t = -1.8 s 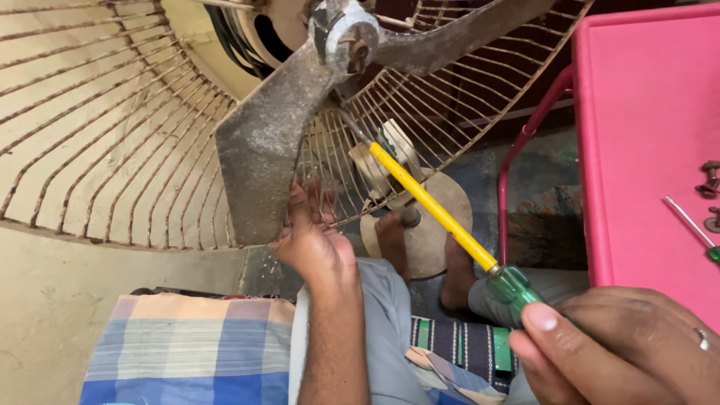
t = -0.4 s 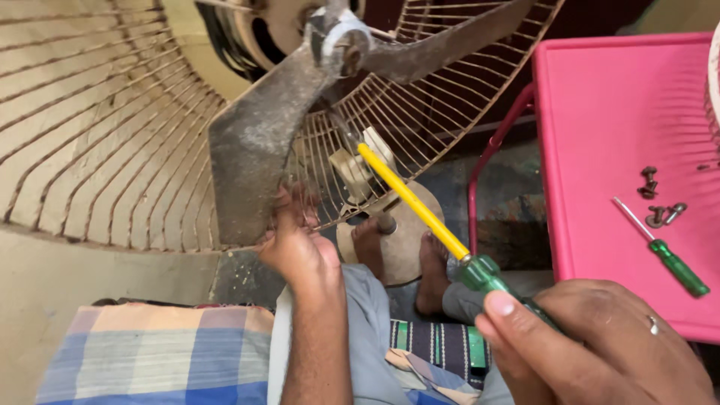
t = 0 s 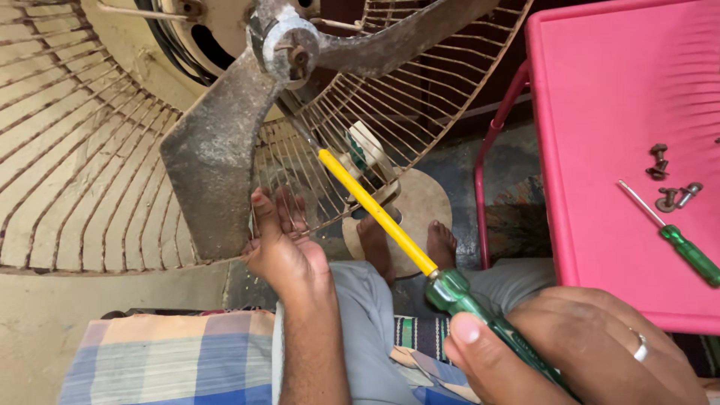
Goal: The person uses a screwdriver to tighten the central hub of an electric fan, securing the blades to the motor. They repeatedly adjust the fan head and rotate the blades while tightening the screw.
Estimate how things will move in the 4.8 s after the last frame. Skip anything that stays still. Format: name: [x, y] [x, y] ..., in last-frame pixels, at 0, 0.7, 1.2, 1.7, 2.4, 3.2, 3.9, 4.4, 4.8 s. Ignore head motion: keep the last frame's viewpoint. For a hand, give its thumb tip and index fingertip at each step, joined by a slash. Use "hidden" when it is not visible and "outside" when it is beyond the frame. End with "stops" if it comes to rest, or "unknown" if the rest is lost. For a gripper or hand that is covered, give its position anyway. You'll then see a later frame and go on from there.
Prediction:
long yellow screwdriver with green handle: [414, 252] [403, 270] [439, 232] [462, 216] [449, 203] [425, 190] [433, 196] [436, 196] [461, 177]
rusty beige wire fan guard: [214, 107] [220, 103] [245, 103] [261, 90] [263, 70] outside outside outside outside
three-blade metal fan propeller: [289, 51] [299, 51] [312, 41] [336, 34] [349, 27] [345, 12] [354, 37] stops
left hand: [260, 200]/[260, 196] [263, 200]/[262, 198] [267, 199]/[260, 203] [266, 200]/[260, 205] [266, 202]/[256, 207] [261, 189]/[257, 191] [276, 201]/[269, 202] stops
right hand: [468, 361]/[462, 317] [447, 354]/[454, 323] [477, 314]/[492, 295] [525, 292]/[537, 273] [522, 284]/[538, 272] [491, 259]/[515, 225] [472, 253]/[487, 222] [493, 246]/[514, 229] [549, 228]/[560, 223]

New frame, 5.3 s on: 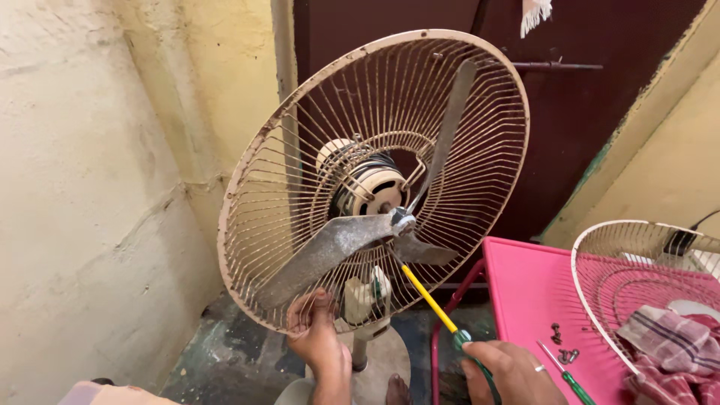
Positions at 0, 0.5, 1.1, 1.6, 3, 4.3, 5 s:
long yellow screwdriver with green handle: [443, 317] [454, 318] [462, 312] [463, 312] [450, 298] [442, 315] [447, 309]
rusty beige wire fan guard: [377, 186] [377, 182] [372, 179] [370, 177] [367, 173] [368, 177] [366, 185]
right hand: [464, 362]/[475, 349] [481, 360]/[490, 355] [491, 355]/[501, 349] [491, 354]/[500, 348] [482, 344]/[466, 301] [470, 335]/[441, 338] [461, 349]/[467, 326]

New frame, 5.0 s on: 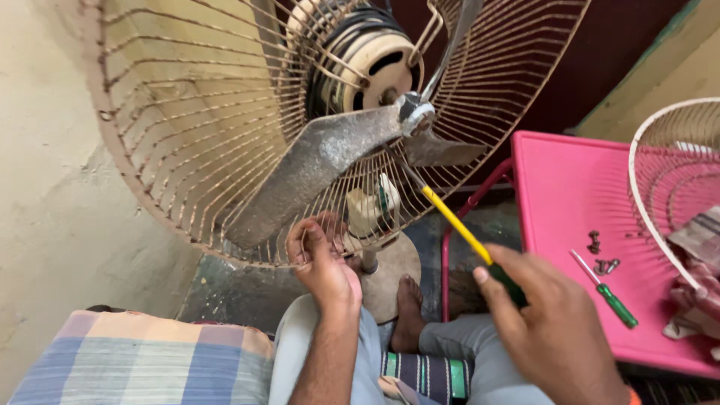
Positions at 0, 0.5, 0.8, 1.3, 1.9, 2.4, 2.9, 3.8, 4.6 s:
long yellow screwdriver with green handle: [467, 234] [427, 253] [425, 257] [406, 269] [403, 289] [371, 284] [369, 277] [438, 303] outside
rusty beige wire fan guard: [354, 73] [349, 90] [348, 94] [355, 94] [348, 90] [353, 91] [351, 93] [371, 73] [371, 73]
left hand: [313, 227]/[310, 223] [283, 219]/[282, 216] [275, 215]/[276, 212] [279, 215]/[277, 211] [283, 215]/[281, 209] [281, 218]/[273, 210] [279, 219]/[273, 211] [377, 269]/[305, 285] [392, 217]/[359, 193]
right hand: [484, 282]/[493, 253] [471, 277]/[471, 266] [473, 279]/[471, 270] [476, 282]/[474, 276] [490, 270]/[456, 278] [470, 270]/[447, 275] [496, 251]/[478, 254] [504, 310]/[485, 309] [669, 311]/[677, 287]

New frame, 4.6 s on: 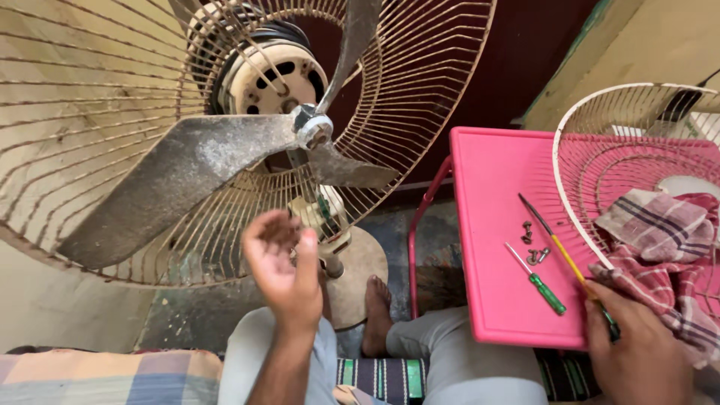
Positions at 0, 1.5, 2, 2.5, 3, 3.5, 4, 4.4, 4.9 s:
long yellow screwdriver with green handle: [570, 263] [505, 222] [489, 227] stops
rusty beige wire fan guard: [264, 90] [270, 86] [281, 85] [148, 16] [247, 85] [239, 92] [228, 115] [195, 128] [190, 125]
three-blade metal fan propeller: [312, 128] [309, 151] [319, 152] [265, 125] [292, 138] [301, 151] [301, 154] [303, 143] [289, 134]
left hand: [310, 237]/[277, 215] [289, 239]/[242, 188] [299, 230]/[254, 192] [152, 237]/[77, 189] outside/[51, 7] [82, 250]/[58, 71] [51, 195]/[10, 52] [23, 173]/outside [25, 165]/outside
right hand: [588, 308]/[594, 285] [526, 247]/[529, 237] [519, 252]/[527, 237] [452, 300]/[448, 286] [450, 309]/[443, 300] [463, 307]/[456, 298] [434, 240]/[434, 247] [246, 160]/[261, 98] [260, 165]/[246, 85]

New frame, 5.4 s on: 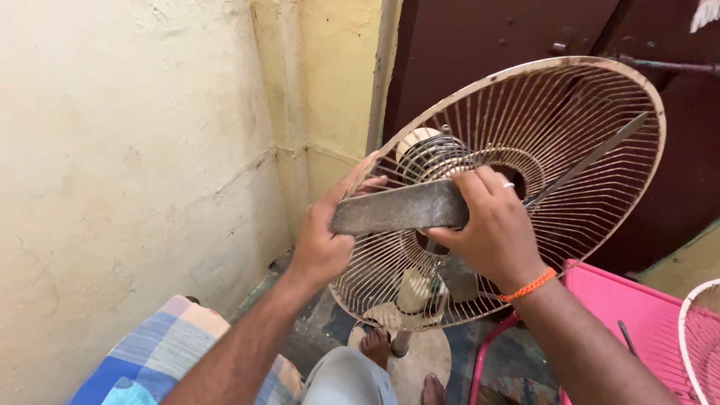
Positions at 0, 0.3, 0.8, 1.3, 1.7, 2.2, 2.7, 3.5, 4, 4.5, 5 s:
rusty beige wire fan guard: [489, 197] [494, 191] [491, 175] [480, 172] [473, 173] [479, 169] [479, 180] [504, 181] [498, 181] [502, 180] [488, 184]
three-blade metal fan propeller: [456, 211] [463, 209] [480, 225] [480, 225] [480, 225] [480, 225] [481, 228] [489, 227] stops
left hand: [346, 229]/[372, 156] [345, 225]/[339, 194] [332, 249]/[337, 233] [340, 265]/[346, 257] [345, 258]/[348, 254] [321, 239]/[288, 180] [468, 127]/[526, 42] [453, 117]/[545, 31] [467, 130]/[547, 35] [461, 124]/[527, 35] [472, 121]/[540, 33]
right hand: [435, 232]/[455, 182] [436, 229]/[459, 184] [603, 227]/[622, 228] [578, 202]/[609, 228] [568, 207]/[600, 234] [560, 215]/[590, 242] [562, 214]/[593, 239] [493, 360]/[494, 366] [473, 398]/[474, 398] [475, 403]/[474, 396] [523, 252]/[518, 240]

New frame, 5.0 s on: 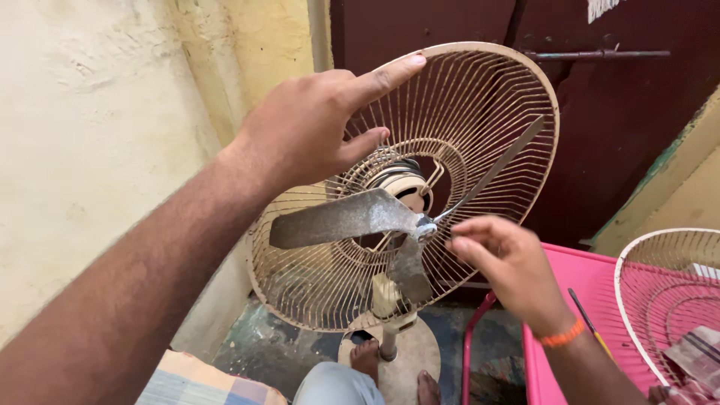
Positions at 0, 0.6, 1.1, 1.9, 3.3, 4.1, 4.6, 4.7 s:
left hand: [380, 135]/[415, 52] [374, 139]/[406, 58] [378, 138]/[407, 59] [378, 142]/[406, 61] [386, 148]/[409, 62] stops
right hand: [457, 245]/[453, 234] [432, 203]/[434, 194] [429, 202]/[428, 195] [428, 197]/[433, 194] [432, 201]/[436, 196] [430, 202]/[434, 197] stops

